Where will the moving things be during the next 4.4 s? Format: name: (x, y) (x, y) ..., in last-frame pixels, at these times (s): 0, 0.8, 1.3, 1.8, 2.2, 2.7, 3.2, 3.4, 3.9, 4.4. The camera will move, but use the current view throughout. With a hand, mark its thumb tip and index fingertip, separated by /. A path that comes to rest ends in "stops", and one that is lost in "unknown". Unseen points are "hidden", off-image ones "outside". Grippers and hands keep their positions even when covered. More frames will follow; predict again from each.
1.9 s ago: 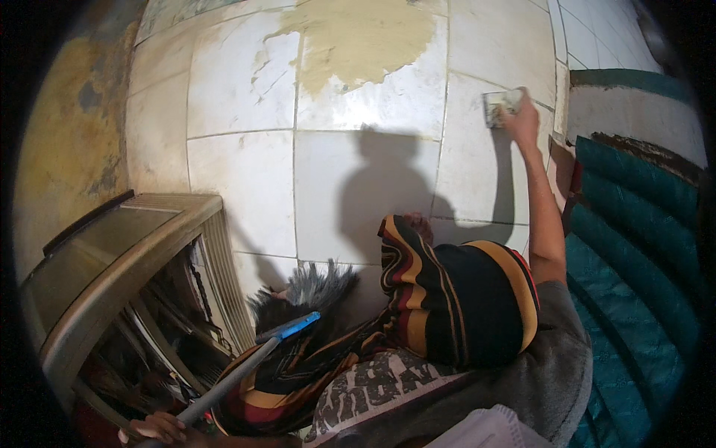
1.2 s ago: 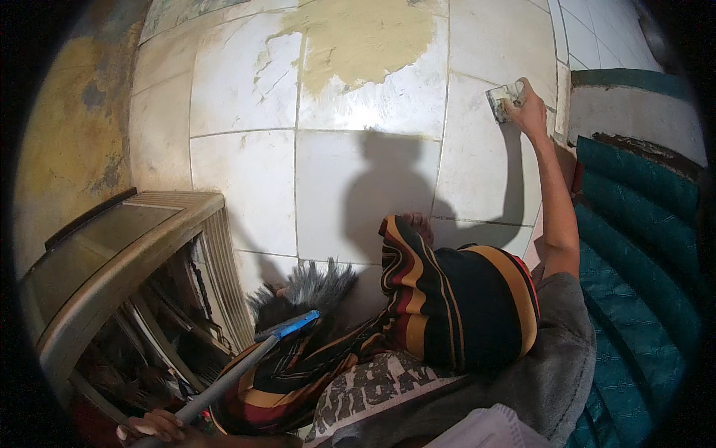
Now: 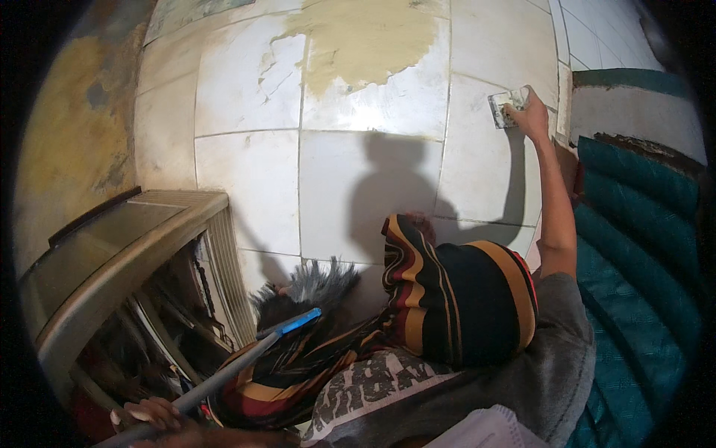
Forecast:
metal putty scraper: (506, 109) (514, 104) (479, 107) (480, 131) (524, 164) (510, 136) (511, 122) (488, 107) (512, 106) (524, 134)
blue broom with gray handle: (283, 329) (298, 344) (319, 326) (301, 309) (302, 312) (303, 310) (293, 315) (293, 318) (304, 312) (311, 315)
left hand: outside/(122, 411) outside/(150, 446) outside/(156, 426) outside/(108, 398) outside/(110, 400) (124, 436)/(108, 387) (125, 442)/(107, 392) (126, 445)/(107, 396) outside/(114, 398) outside/(106, 403)
right hand: (502, 107)/(514, 87) (510, 104)/(524, 89) (487, 104)/(504, 87) (487, 129)/(506, 119) (525, 158)/(541, 154) (515, 135)/(533, 132) (508, 118)/(528, 114) (498, 105)/(521, 101) (509, 101)/(530, 97) (525, 146)/(538, 122)

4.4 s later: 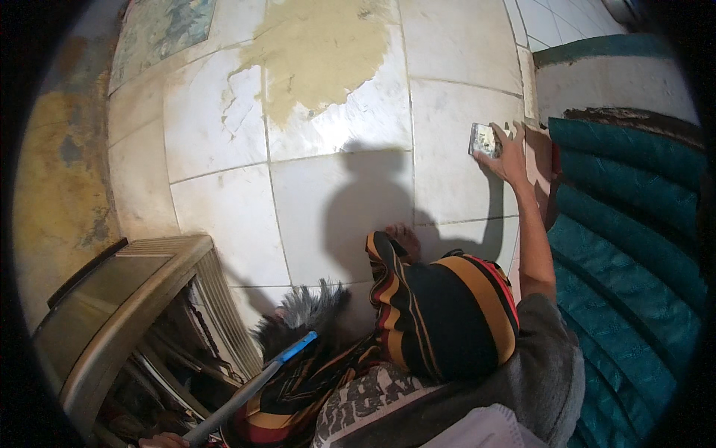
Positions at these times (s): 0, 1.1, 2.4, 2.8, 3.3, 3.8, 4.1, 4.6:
metal putty scraper: (484, 140) (510, 143) (449, 114) (448, 102) (435, 118) (484, 110) (445, 96) (419, 90)
blue broom with gray handle: (285, 355) (267, 360) (270, 352) (268, 350) (265, 356) (262, 361) (262, 351) (245, 360)
left hand: outside/(130, 441) outside/(122, 435) outside/(133, 437) outside/(117, 427) outside/(131, 434) outside/(119, 428) outside/(120, 417) outside/(120, 434)
right hand: (487, 152)/(499, 125) (510, 149)/(513, 137) (463, 126)/(447, 102) (459, 119)/(447, 102) (448, 132)/(432, 111) (484, 102)/(488, 102) (446, 92)/(455, 90) (428, 86)/(437, 82)

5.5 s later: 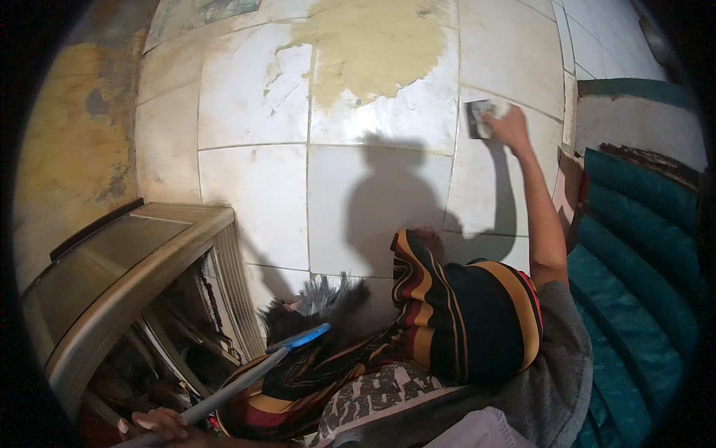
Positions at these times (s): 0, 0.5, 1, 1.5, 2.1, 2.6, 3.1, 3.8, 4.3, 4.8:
metal putty scraper: (482, 119) (511, 133) (491, 141) (504, 153) (502, 141) (523, 112) (521, 111) (496, 101) (546, 152) (489, 157)
blue broom with gray handle: (295, 344) (296, 337) (306, 346) (319, 329) (331, 325) (317, 327) (320, 322) (315, 324) (341, 329) (376, 340)
left hand: outside/(119, 411) outside/(117, 405) outside/(122, 417) (133, 430)/(121, 384) outside/(116, 395) outside/(114, 400) (135, 441)/(120, 393) (127, 439)/(126, 395) outside/(169, 432) outside/(177, 445)
right hand: (490, 114)/(496, 112) (512, 131)/(516, 130) (494, 137)/(500, 138) (509, 151)/(511, 149) (510, 137)/(511, 138) (522, 109)/(529, 111) (523, 109)/(526, 109) (507, 98)/(512, 100) (548, 153)/(551, 154) (500, 164)/(505, 162)

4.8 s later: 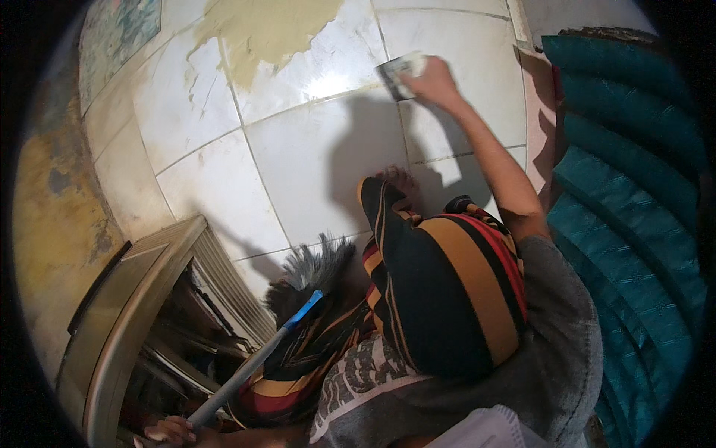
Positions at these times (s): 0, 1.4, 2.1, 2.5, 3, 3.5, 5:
metal putty scraper: (399, 76) (442, 172) (426, 127) (531, 180) (503, 118) (516, 144) (515, 34)
blue broom with gray handle: (298, 318) (288, 360) (282, 351) (317, 333) (332, 329) (337, 322) (340, 276)
left hand: outside/(130, 430) outside outside outside outside/(145, 444) outside unknown
right hand: (413, 79)/(422, 75) (443, 165)/(448, 165) (431, 124)/(436, 124) (532, 174)/(533, 175) (508, 119)/(511, 119) (512, 136)/(516, 137) (515, 31)/(518, 37)

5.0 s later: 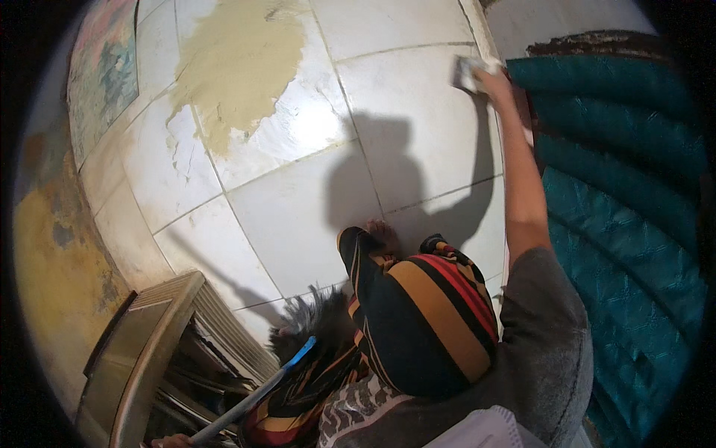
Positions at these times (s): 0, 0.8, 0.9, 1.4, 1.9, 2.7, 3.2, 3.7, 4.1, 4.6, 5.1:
metal putty scraper: (471, 74) (522, 216) (494, 212) (479, 237) (468, 236) (456, 273) (386, 188) (290, 194) hidden hidden hidden
blue broom with gray handle: (293, 361) (339, 354) (339, 357) (323, 375) (307, 397) (285, 398) (289, 393) (173, 426) hidden hidden hidden
left hand: outside/(142, 440) outside/(216, 441) outside/(222, 447) outside outside outside outside outside unknown
right hand: (469, 72)/(475, 76) (522, 214)/(522, 213) (497, 211)/(498, 209) (485, 237)/(485, 237) (476, 239)/(477, 238) (458, 272)/(460, 267) (398, 191)/(404, 189) (283, 194)/(296, 180) unknown

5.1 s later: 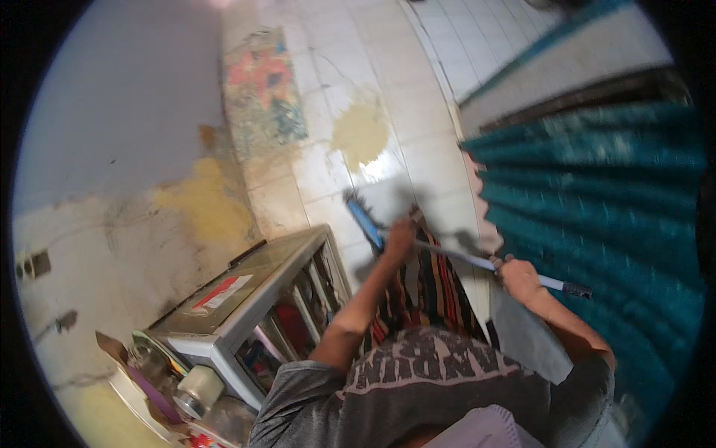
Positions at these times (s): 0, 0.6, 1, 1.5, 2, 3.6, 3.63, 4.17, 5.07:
metal putty scraper: (370, 226) (371, 262) (368, 278) (357, 305) (357, 323) (340, 376) (341, 376) (283, 307) (279, 248)
blue broom with gray handle: (380, 237) (508, 286) (489, 272) (430, 162) (374, 279) (287, 276) (283, 273) (253, 207) (258, 107)
left hand: (412, 236)/(412, 228) (379, 275)/(368, 266) (376, 288)/(367, 280) (363, 310)/(359, 306) (363, 326)/(358, 324) (336, 373)/(338, 371) (336, 373)/(338, 371) (286, 308)/(286, 305) (279, 249)/(282, 249)
right hand: (502, 275)/(500, 264) (525, 351)/(526, 349) (501, 323)/(502, 323) (474, 227)/(476, 226) (452, 298)/(444, 292) (338, 284)/(337, 277) (337, 286)/(336, 278) (297, 207)/(300, 208) (303, 112)/(305, 114)

